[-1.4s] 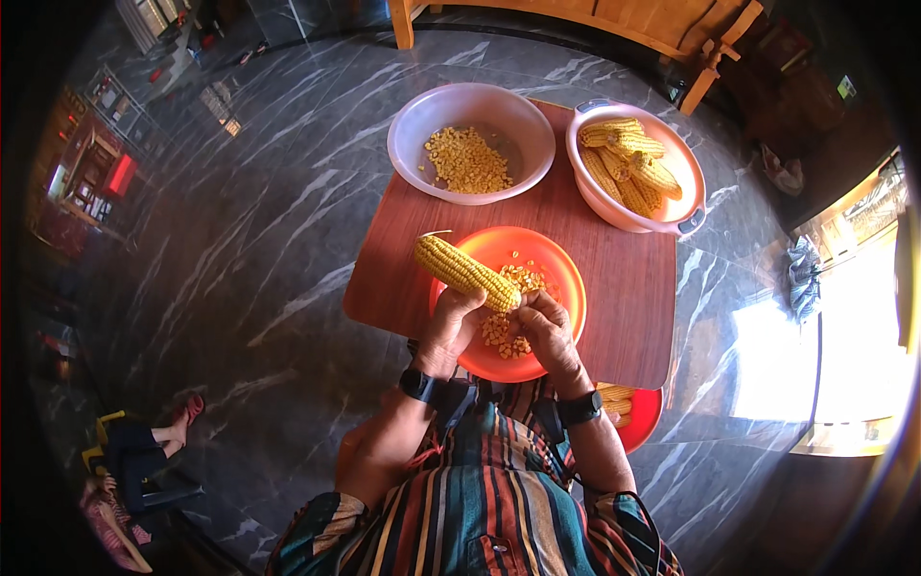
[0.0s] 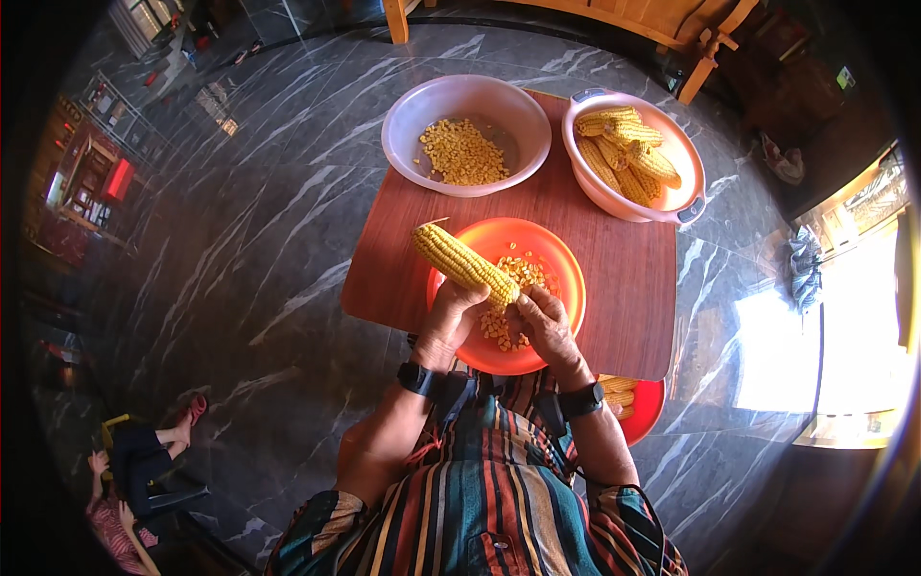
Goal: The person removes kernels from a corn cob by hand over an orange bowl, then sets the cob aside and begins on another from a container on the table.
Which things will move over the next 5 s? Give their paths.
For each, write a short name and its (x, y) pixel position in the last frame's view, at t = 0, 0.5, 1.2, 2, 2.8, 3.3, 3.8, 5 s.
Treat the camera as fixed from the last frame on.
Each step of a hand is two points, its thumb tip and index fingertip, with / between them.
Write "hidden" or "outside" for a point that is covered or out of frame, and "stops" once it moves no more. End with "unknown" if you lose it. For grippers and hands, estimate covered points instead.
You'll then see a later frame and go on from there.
right hand: (523, 295)/(514, 306) (518, 301)/(525, 298) (508, 304)/(523, 294) (507, 306)/(524, 299) (506, 304)/(520, 305) (517, 296)/(520, 300) stops

